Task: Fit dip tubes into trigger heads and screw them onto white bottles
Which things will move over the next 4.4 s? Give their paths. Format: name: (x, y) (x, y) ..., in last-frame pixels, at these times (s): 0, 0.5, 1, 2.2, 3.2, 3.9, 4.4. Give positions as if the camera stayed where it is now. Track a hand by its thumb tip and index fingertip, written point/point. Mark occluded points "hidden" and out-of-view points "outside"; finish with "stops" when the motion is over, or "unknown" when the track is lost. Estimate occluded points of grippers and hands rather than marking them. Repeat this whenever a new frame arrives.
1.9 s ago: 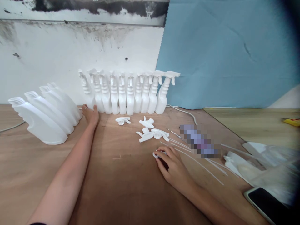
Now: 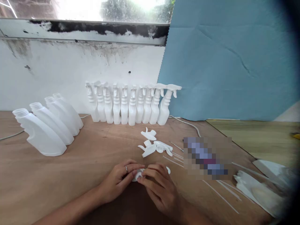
thin translucent dip tube: (221, 196) (221, 196) (221, 196) (197, 175) (153, 143) (149, 145) (146, 143)
small white ring washer: (139, 177) (139, 170) hidden hidden hidden hidden hidden
left hand: (137, 172)/(147, 168) (139, 181)/(141, 162) (137, 180)/(142, 174) (135, 177)/(139, 168) (135, 178)/(142, 167) (135, 178)/(141, 166) (136, 180)/(142, 168)
right hand: (148, 181)/(137, 180) (148, 179)/(137, 172) (144, 177)/(138, 174) (194, 148)/(190, 145) (139, 161)/(140, 172) (141, 165)/(138, 170) (139, 167)/(141, 176)

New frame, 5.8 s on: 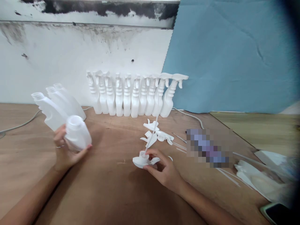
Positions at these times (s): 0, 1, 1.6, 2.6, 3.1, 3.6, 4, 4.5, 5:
white trigger head: (144, 161) (194, 164) (197, 164) (176, 159) (171, 164) (175, 166) stops
white plastic bottle: (77, 134) (108, 141) (110, 141) (125, 156) (132, 166) (134, 168) stops
thin translucent dip tube: (154, 130) (159, 139) (160, 139) (158, 155) hidden hidden hidden hidden hidden
left hand: (92, 143)/(69, 130) (103, 147)/(105, 132) (104, 149)/(107, 134) (117, 164)/(126, 147) (125, 174)/(134, 156) (126, 176)/(136, 158) stops
right hand: (146, 165)/(145, 155) (198, 161)/(190, 145) (201, 159)/(194, 144) (176, 156)/(180, 147) (166, 165)/(171, 151) (166, 167)/(173, 151) (168, 165)/(173, 153) (166, 170)/(172, 153) (166, 167)/(170, 152)

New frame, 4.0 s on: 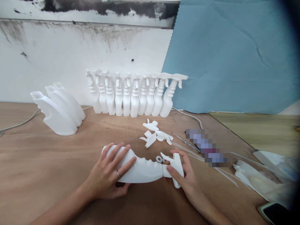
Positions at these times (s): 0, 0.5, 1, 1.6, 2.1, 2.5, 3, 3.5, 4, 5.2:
white trigger head: (174, 168) (176, 169) (176, 167) (178, 167) (184, 178) (189, 179) hidden (216, 94) (200, 84) (191, 85)
white trigger head: (150, 139) (150, 139) (150, 139) (150, 139) (150, 139) (150, 139) (150, 139) (150, 139) (150, 139) (142, 155)
white plastic bottle: (135, 169) (135, 169) (135, 169) (135, 170) (136, 174) (138, 176) (141, 176) (171, 139) (178, 111) (175, 113)
left hand: (126, 177)/(136, 158) (127, 177)/(136, 158) (126, 177)/(136, 159) (126, 176)/(136, 161) (123, 180)/(135, 160) (126, 181)/(137, 162) (122, 191)/(134, 162) (131, 162)/(134, 162) (132, 163)/(134, 167) (141, 160)/(145, 150)
right hand: (167, 165)/(172, 153) (166, 170)/(171, 152) (165, 167)/(170, 152) (165, 166)/(168, 158) unknown

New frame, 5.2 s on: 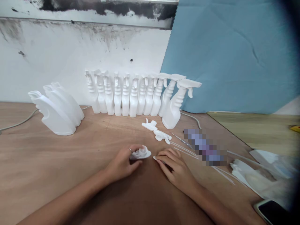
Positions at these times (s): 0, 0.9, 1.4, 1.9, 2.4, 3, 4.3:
white trigger head: (141, 154) (144, 170) (144, 171) (145, 171) (145, 172) (145, 170) (147, 175)
thin translucent dip tube: (187, 152) hidden hidden hidden hidden (178, 149) (194, 138)
small white ring washer: (155, 158) (144, 165) (145, 166) (144, 166) (144, 167) hidden hidden
left hand: (139, 160)/(144, 149) (143, 176)/(148, 167) (144, 177)/(147, 168) (144, 177)/(146, 170) (145, 179)/(145, 172) (142, 176)/(146, 168) (148, 184)/(152, 173)
right hand: (160, 159)/(155, 160) (148, 173)/(143, 167) (149, 172)/(143, 169) (149, 173)/(143, 169) (151, 175)/(144, 171) (185, 151)/(182, 153) (157, 166)/(157, 176)

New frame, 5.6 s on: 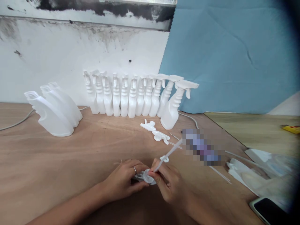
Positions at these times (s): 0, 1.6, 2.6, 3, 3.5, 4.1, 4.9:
white trigger head: (147, 177) hidden (215, 136) (210, 137) (212, 137) (168, 159) (168, 160)
white plastic bottle: (52, 117) (53, 118) (108, 151) (111, 155) (110, 156) (121, 171) (123, 173)
thin translucent dip tube: (174, 148) hidden (172, 135) (172, 140) (172, 142) hidden hidden
left hand: (148, 185)/(152, 173) (71, 131)/(35, 125) (98, 149)/(93, 138) (99, 154)/(97, 142) (99, 153)/(97, 143) (111, 165)/(109, 155) (113, 166)/(111, 156)

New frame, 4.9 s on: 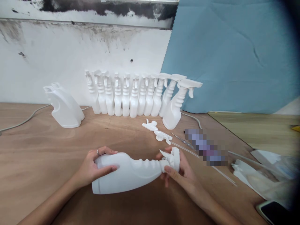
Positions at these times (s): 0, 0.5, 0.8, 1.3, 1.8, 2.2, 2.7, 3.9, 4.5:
white trigger head: (171, 161) (170, 161) (171, 160) (173, 158) (179, 162) (184, 162) (127, 79) (176, 81) (177, 80)
white trigger head: (163, 136) (163, 136) (163, 136) (163, 136) (163, 136) (163, 136) (163, 136) (163, 136) (152, 159)
white plastic bottle: (125, 173) (125, 173) (125, 173) (127, 173) (130, 179) (132, 182) (127, 122) (165, 108) (163, 111)
left hand: (115, 166)/(113, 156) (115, 166)/(113, 157) (115, 166)/(114, 156) (116, 168)/(115, 156) (119, 168)/(115, 160) (120, 170)/(123, 160) (118, 134)/(115, 125) (166, 123)/(157, 113) (149, 170)/(156, 161)
right hand: (164, 163)/(166, 153) (163, 164)/(165, 151) (163, 163)/(166, 148) (163, 161)/(162, 151) (169, 174)/(158, 154) (169, 168)/(160, 152) (147, 138)/(145, 129) (170, 158)/(166, 158) (167, 158)/(165, 157)

